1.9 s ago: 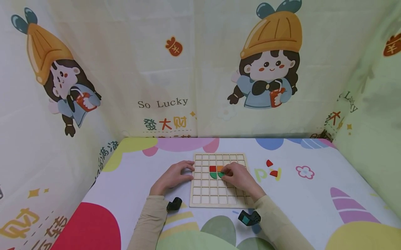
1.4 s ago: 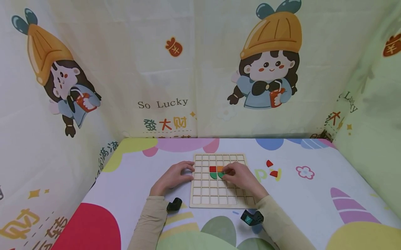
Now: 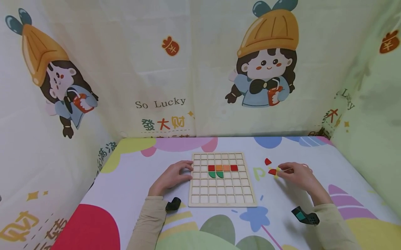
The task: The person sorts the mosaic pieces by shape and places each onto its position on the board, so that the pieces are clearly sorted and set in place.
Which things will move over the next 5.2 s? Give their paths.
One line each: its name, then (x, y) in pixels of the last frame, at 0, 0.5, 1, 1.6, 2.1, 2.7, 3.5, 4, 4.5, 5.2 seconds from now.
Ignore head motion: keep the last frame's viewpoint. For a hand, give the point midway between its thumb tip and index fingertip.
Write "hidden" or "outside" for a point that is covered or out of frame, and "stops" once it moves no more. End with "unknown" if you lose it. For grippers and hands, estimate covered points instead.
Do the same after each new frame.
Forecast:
right hand: (280, 173) (275, 174) (273, 173) (274, 173) (271, 176) (270, 174) stops

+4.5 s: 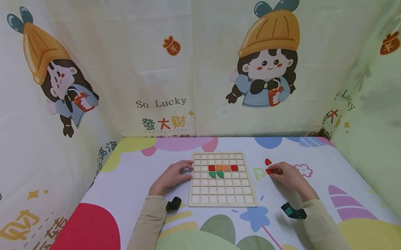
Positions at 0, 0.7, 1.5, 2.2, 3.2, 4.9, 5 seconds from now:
red quarter-circle mosaic piece: (269, 171) (268, 169) (264, 168) (262, 167) (242, 173) (228, 175) (228, 175)
right hand: (271, 175) (269, 173) (266, 171) (263, 171) (242, 176) (228, 177) (228, 176)

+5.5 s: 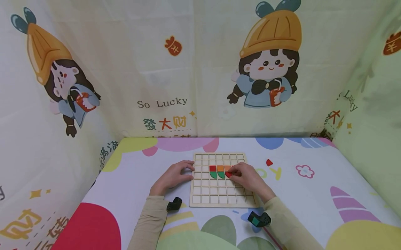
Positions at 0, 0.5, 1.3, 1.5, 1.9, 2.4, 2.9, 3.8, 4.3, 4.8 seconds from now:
right hand: (229, 177) (229, 177) (229, 177) (229, 176) (233, 174) (264, 165) (277, 167) (270, 166) (268, 166) (267, 167)

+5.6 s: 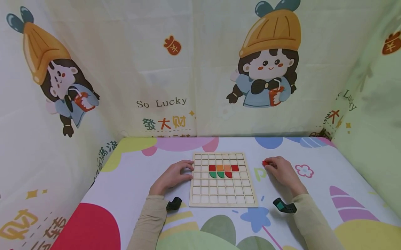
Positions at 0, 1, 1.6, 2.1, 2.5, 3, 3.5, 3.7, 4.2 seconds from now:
red quarter-circle mosaic piece: (265, 163) (258, 159) (251, 163) (241, 166) (237, 170) (235, 173) stops
right hand: (266, 165) (259, 162) (252, 165) (243, 169) (238, 172) (236, 175) stops

